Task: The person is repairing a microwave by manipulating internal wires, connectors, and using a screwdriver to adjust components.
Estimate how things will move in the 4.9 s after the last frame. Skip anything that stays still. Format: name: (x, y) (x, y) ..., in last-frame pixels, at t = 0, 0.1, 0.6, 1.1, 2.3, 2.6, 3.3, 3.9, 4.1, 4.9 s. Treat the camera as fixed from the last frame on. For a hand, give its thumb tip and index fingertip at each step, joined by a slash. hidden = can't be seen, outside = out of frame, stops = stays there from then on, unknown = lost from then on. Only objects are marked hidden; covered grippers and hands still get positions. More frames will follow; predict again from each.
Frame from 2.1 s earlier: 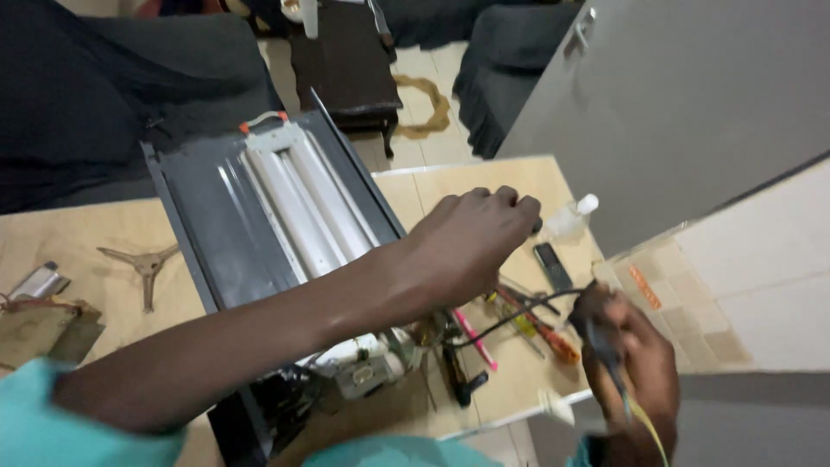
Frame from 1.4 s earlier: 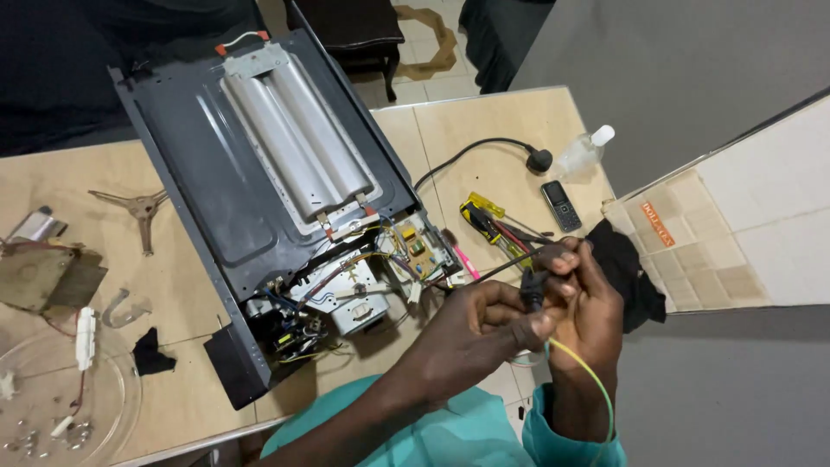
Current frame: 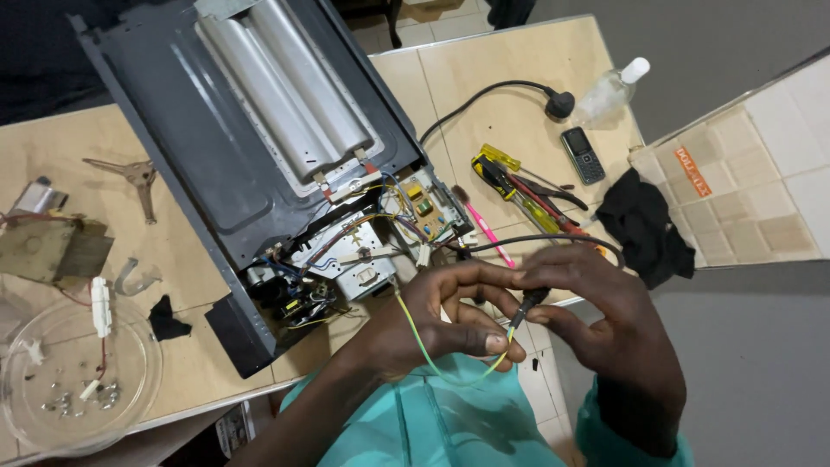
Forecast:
black power cord with plug and coloured wire ends: (512, 240) (502, 248) (468, 258) (473, 250) (439, 95) (500, 207) (441, 123) (431, 120) (434, 115) (434, 111)
left hand: (504, 338)/(525, 282) (495, 322)/(514, 275) (440, 291)/(430, 276) (468, 280)/(450, 266) (505, 218)/(506, 214) (443, 215)/(448, 213) (443, 199)/(428, 165) (438, 182)/(432, 170) (439, 177)/(432, 163) (424, 174)/(418, 176)
right hand: (532, 314)/(521, 283) (531, 304)/(528, 282) (510, 287)/(506, 259) (504, 280)/(508, 248) (518, 233)/(503, 206) (556, 147)/(539, 142) (472, 167)/(455, 163) (453, 182)/(449, 167) (453, 185)/(446, 156) (485, 175)/(471, 165)

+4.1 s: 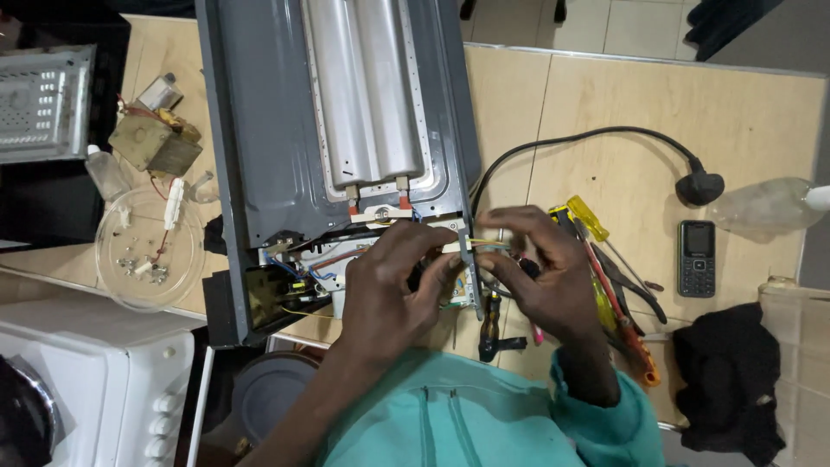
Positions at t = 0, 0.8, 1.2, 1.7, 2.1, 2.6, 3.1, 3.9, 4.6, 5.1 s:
black power cord with plug and coloured wire ends: (485, 175) (491, 168) (481, 160) (491, 137) (493, 139) (498, 137) (489, 134) (490, 132) (539, 112) (545, 118)
left hand: (454, 252)/(455, 232) (435, 246)/(435, 239) (434, 249)/(434, 238) (374, 261)/(380, 245) (343, 254)/(357, 249) (365, 275)/(389, 238) (446, 284)/(438, 229) (448, 269)/(450, 235) (451, 272)/(455, 227) (455, 261)/(455, 228)
right hand: (477, 258)/(482, 225) (523, 259)/(513, 240) (512, 254)/(501, 229) (495, 256)/(504, 237) (499, 265)/(500, 249) (489, 256)/(488, 246) (491, 274)/(480, 248) (488, 261)/(479, 261) stops

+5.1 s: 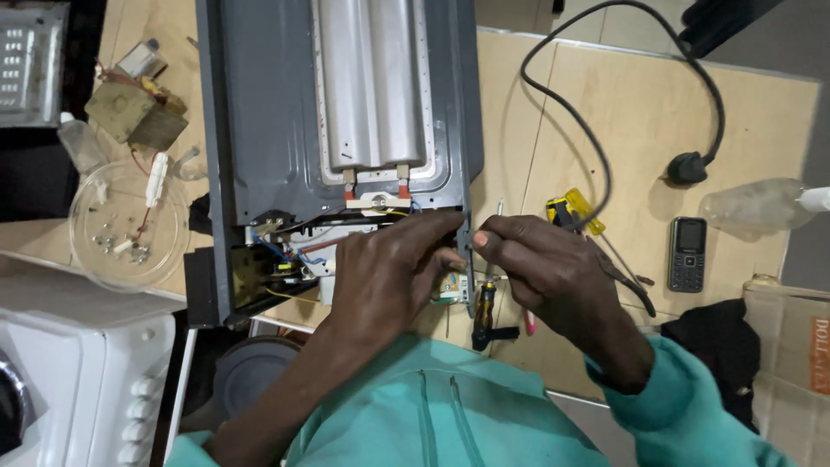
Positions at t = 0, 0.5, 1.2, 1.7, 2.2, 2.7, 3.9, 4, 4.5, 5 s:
black power cord with plug and coloured wire ends: (564, 104) (551, 88) (562, 102) (554, 127) (560, 90) (539, 71) (524, 138) (526, 137) (569, 147) (532, 129)
left hand: (464, 248)/(463, 215) (458, 253)/(465, 221) (456, 257)/(460, 225) (458, 256)/(464, 228) (458, 254)/(463, 228) (454, 257)/(456, 239) (464, 298)/(462, 248) (465, 303)/(463, 247) (464, 296)/(458, 249) (470, 295)/(464, 241)
right hand: (491, 251)/(481, 248) (487, 260)/(476, 244) (478, 247)/(487, 256) (475, 241)/(503, 272) (478, 276)/(485, 263) (465, 281)/(485, 254) (482, 241)/(487, 296) (484, 239)/(484, 292) (477, 239)/(499, 289) (490, 230)/(489, 285)

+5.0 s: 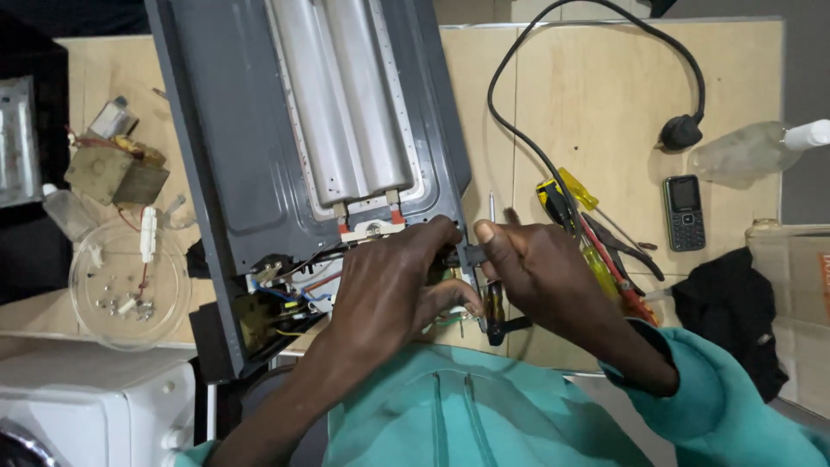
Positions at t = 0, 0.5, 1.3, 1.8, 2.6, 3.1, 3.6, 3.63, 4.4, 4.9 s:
black power cord with plug and coloured wire ends: (506, 125) (499, 123) (467, 117) (454, 125) (509, 98) (538, 100) (546, 108) (545, 109) (540, 108) (530, 114)
left hand: (475, 298)/(460, 246) (440, 288)/(444, 228) (400, 325)/(381, 314) (399, 335)/(376, 327) (463, 276)/(466, 243) (469, 269)/(449, 241) (474, 264)/(461, 241) (478, 263)/(463, 244) (468, 234)/(455, 268) (474, 235)/(458, 267)
right hand: (483, 230)/(493, 284) (482, 232)/(501, 282) (447, 287)/(444, 266) (431, 277)/(427, 271) (493, 258)/(477, 245) (503, 248)/(485, 244) (485, 245)/(479, 248) (485, 246)/(480, 249) (482, 252)/(487, 278) (502, 228)/(525, 288)

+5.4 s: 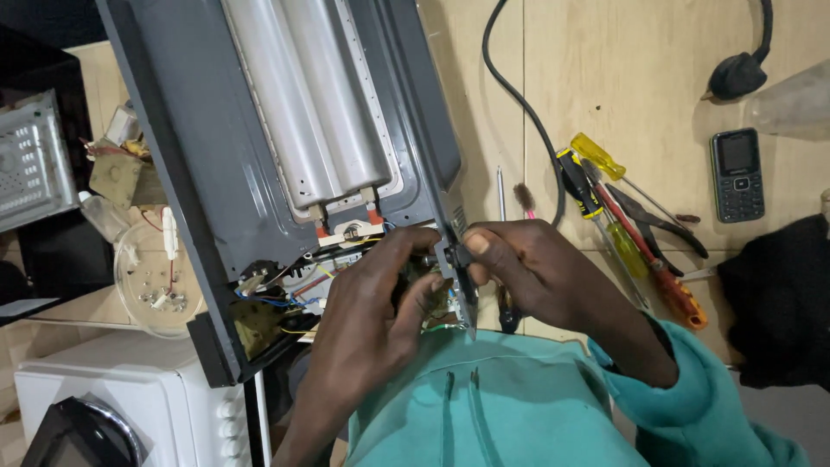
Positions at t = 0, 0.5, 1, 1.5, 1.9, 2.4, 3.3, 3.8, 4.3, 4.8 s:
black power cord with plug and coloured wire ends: (501, 80) (510, 79) (517, 82) (518, 65) (502, 68) (492, 72) (510, 75) (523, 74) (522, 73) (538, 76)
left hand: (439, 279)/(437, 246) (431, 262)/(442, 256) (409, 287)/(440, 254) (416, 283)/(433, 254) (427, 267)/(434, 260) (422, 270)/(427, 267) (433, 269)/(429, 264) (441, 281)/(435, 249) (432, 276)/(436, 251) (421, 273)/(429, 267)
right hand: (474, 239)/(482, 286) (465, 236)/(483, 294) (461, 241)/(483, 290) (481, 250)/(478, 248) (463, 271)/(466, 247) (470, 273)/(469, 241) (476, 271)/(471, 253) (471, 289)/(460, 252) (470, 276)/(456, 254) (491, 285)/(477, 237)

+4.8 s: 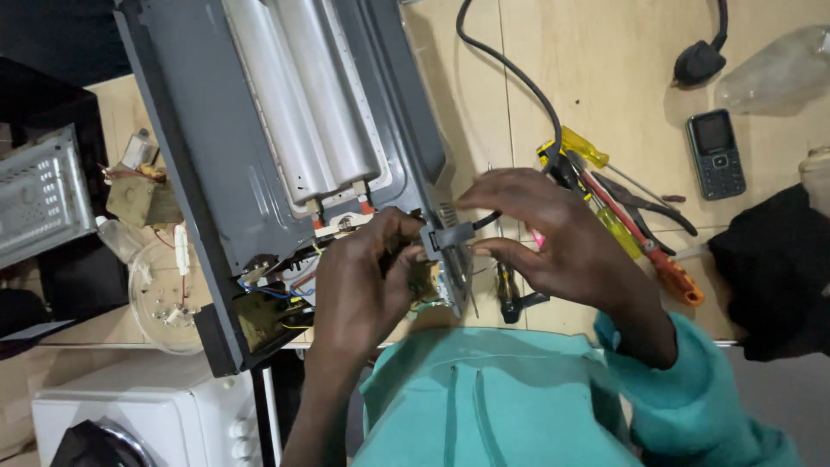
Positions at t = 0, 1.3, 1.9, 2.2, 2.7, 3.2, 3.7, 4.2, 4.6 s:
black power cord with plug and coloured wire ends: (499, 57) (461, 66) (399, 87) (385, 105) (390, 108) (431, 93) (498, 83) (497, 69) (453, 88)
left hand: (411, 253)/(417, 245) (403, 255)/(412, 254) (392, 260)/(407, 252) (406, 256)/(410, 242) (407, 257)/(413, 234) (417, 243)/(424, 244) stops
right hand: (474, 253)/(457, 210) (439, 241)/(435, 230) (431, 257)/(436, 221) (471, 296)/(468, 271) (487, 285)/(480, 264) (468, 238)/(445, 226) (483, 232)/(470, 229) (485, 234)/(472, 227) (466, 264)/(442, 236)

